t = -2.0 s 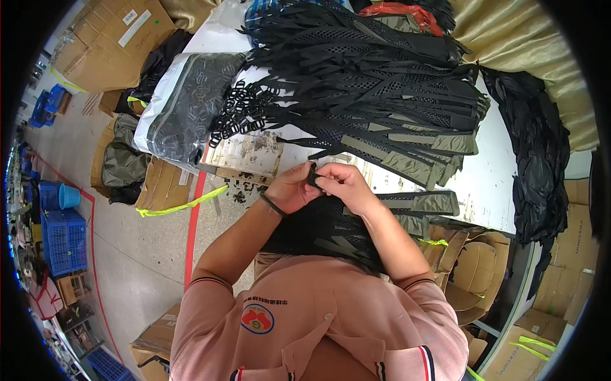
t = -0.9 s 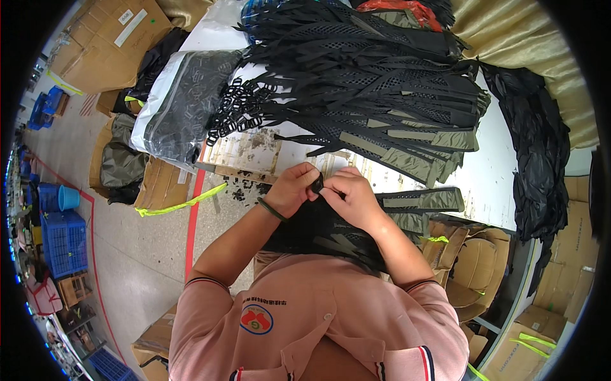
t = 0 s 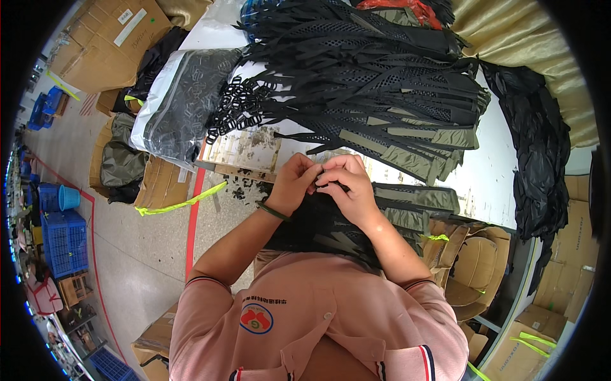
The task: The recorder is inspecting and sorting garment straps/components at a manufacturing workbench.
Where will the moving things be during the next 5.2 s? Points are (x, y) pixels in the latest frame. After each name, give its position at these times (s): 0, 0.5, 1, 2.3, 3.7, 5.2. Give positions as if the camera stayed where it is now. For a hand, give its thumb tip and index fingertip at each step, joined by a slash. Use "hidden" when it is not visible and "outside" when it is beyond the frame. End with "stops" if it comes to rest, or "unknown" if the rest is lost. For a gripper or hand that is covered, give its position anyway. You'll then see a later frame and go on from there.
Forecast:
black and olive mesh strap: hidden hidden hidden hidden (378, 160) (391, 184)
black plastic buckle: (318, 178) (329, 173) (332, 171) (331, 179) hidden hidden
left hand: (320, 167)/(315, 172) (323, 175)/(319, 174) (327, 188)/(324, 176) (330, 197)/(327, 180) (322, 154)/(329, 152) (250, 129)/(244, 117)
right hand: (324, 182)/(326, 177) (324, 187)/(337, 177) (329, 182)/(341, 177) (340, 174)/(341, 171) (377, 164)/(383, 158) (317, 167)/(315, 162)

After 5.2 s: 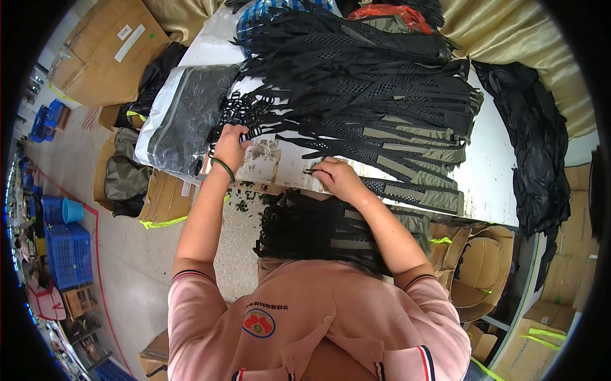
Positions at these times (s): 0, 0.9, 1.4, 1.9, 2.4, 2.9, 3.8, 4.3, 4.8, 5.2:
black and olive mesh strap: (390, 190) (392, 194) (391, 196) (389, 197) (392, 204) (393, 206) (387, 210) (385, 209) (373, 217) (368, 220)
black plastic buckle: hidden hidden (226, 140) (228, 159) (310, 176) (314, 182) (319, 180) (330, 181) (325, 185) (321, 188)
left hand: (250, 142)/(244, 130) (256, 140)/(249, 139) (237, 137)/(232, 137) (233, 163)/(226, 156) (298, 170)/(303, 173) (309, 175)/(316, 178) (317, 172)/(314, 176) (327, 192)/(321, 184) (327, 208)/(328, 196) (318, 205)/(322, 200)
right hand: (317, 176)/(315, 172) (317, 170)/(317, 169) (319, 171)/(320, 170) (318, 172)/(319, 172) (321, 180)/(319, 179) (322, 185)/(320, 185) (324, 190)/(323, 184) (327, 188)/(339, 181) (327, 185)/(326, 188) (327, 193)/(326, 191)

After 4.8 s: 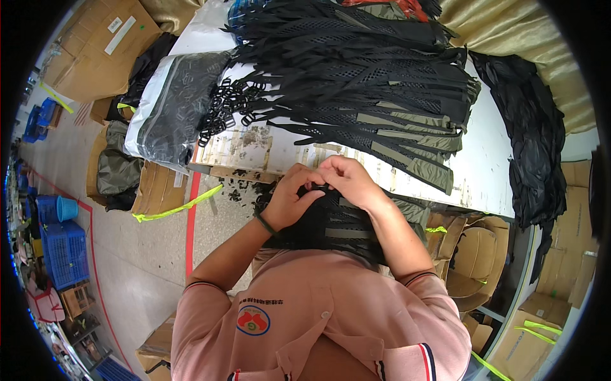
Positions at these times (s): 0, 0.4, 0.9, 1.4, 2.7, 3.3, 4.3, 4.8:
black and olive mesh strap: (368, 206) (362, 208) (344, 213) (342, 211) hidden hidden hidden hidden
black and olive mesh strap: (378, 150) (378, 150) (378, 150) (377, 165) (378, 174) (381, 181) stops
black plastic buckle: hidden hidden hidden hidden (279, 158) (298, 171) (306, 162) (318, 164)
left hand: (321, 196)/(321, 184) (312, 193)/(315, 188) (289, 213)/(287, 203) (301, 152)/(301, 139) (274, 161)/(277, 155) (292, 166)/(299, 159) (301, 160)/(304, 160) (311, 163)/(307, 163)
right hand: (320, 172)/(319, 176) (320, 181)/(320, 178) (320, 163)/(323, 153) (339, 158)/(339, 151) (301, 158)/(296, 153) (307, 173)/(304, 177) (318, 168)/(313, 163) (316, 176)/(325, 166)

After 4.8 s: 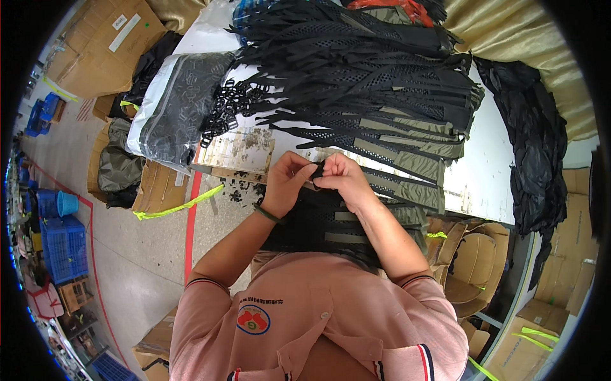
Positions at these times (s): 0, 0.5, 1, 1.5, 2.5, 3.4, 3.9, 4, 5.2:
black and olive mesh strap: (368, 150) (368, 150) (368, 150) (363, 146) (373, 175) (378, 179) (377, 177) (377, 178) (375, 208)
black plastic buckle: hidden hidden hidden hidden (268, 150) (293, 170) (294, 171) (295, 171) (310, 167)
left hand: (312, 167)/(308, 167) (313, 174)/(314, 167) (321, 192)/(319, 185) (277, 165)/(269, 153) (263, 146)/(263, 144) (286, 161)/(293, 162) (290, 165)/(298, 167) (290, 166)/(300, 169) (305, 171)/(301, 170)
right hand: (317, 181)/(326, 171) (319, 176)/(331, 171) (324, 174)/(321, 174) (298, 136)/(299, 128) (297, 160)/(295, 160) (303, 178)/(302, 176) (307, 172)/(305, 167) (307, 173)/(304, 168) (307, 179)/(313, 169)

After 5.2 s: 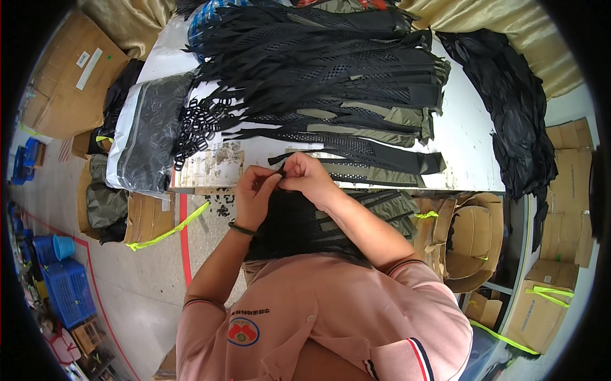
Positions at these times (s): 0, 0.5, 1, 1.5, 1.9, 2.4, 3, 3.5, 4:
black and olive mesh strap: (351, 201) (351, 205) (337, 205) hidden hidden hidden hidden hidden hidden
black and olive mesh strap: (351, 172) (351, 172) (348, 172) (342, 173) (334, 173) (347, 174) (347, 171) (352, 172) (355, 175)
black plastic buckle: hidden hidden hidden hidden hidden hidden hidden (211, 128) (275, 169)
left hand: (277, 177)/(273, 176) (278, 187)/(272, 175) (259, 207)/(258, 203) (287, 178)/(286, 167) (272, 183)/(268, 179) (273, 183)/(272, 177) (222, 139)/(214, 132) (212, 134)/(211, 127) (265, 165)/(269, 165)
right hand: (281, 184)/(284, 173) (281, 174)/(276, 169) (304, 165)/(307, 157) (320, 173)/(320, 166) (319, 174)/(316, 169) (284, 178)/(287, 174) (276, 175)/(275, 170) (277, 170)/(277, 167) (287, 171)/(283, 172)

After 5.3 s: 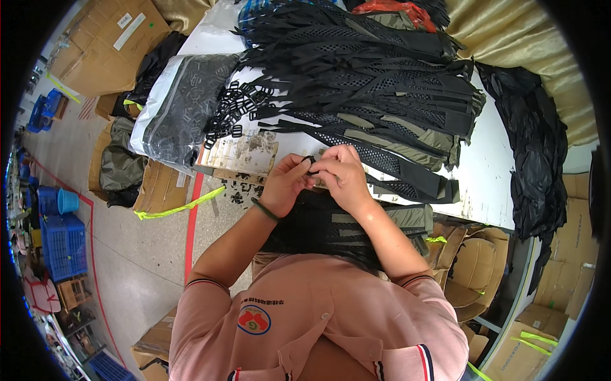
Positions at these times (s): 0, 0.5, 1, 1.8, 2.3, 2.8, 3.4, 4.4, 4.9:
black and olive mesh strap: (384, 186) (386, 185) (387, 186) (355, 212) hidden hidden hidden hidden hidden
black mesh strap: (369, 155) (369, 155) (369, 155) (363, 155) (363, 169) (378, 197) (371, 207) stops
black and olive mesh strap: hidden hidden hidden (362, 141) (362, 141) (396, 180) (380, 178) (387, 180) (384, 187)
black plastic buckle: (309, 164) (325, 167) (332, 167) hidden hidden hidden hidden hidden hidden
black plastic buckle: hidden hidden hidden hidden hidden hidden hidden (238, 123) (300, 165)
left hand: (305, 162)/(307, 163) (320, 174)/(315, 171) (323, 192)/(323, 177) (290, 209)/(290, 203) (306, 169)/(314, 155) (306, 181)/(301, 191) (253, 131)/(251, 112) (243, 132)/(237, 123) (290, 156)/(300, 160)
right hand: (325, 169)/(319, 165) (322, 181)/(330, 171) (327, 181)/(336, 175) (356, 165)/(361, 153) (376, 176)/(365, 163) (338, 178)/(334, 157) (306, 171)/(305, 167) (311, 162)/(309, 160) (312, 170)/(305, 170)

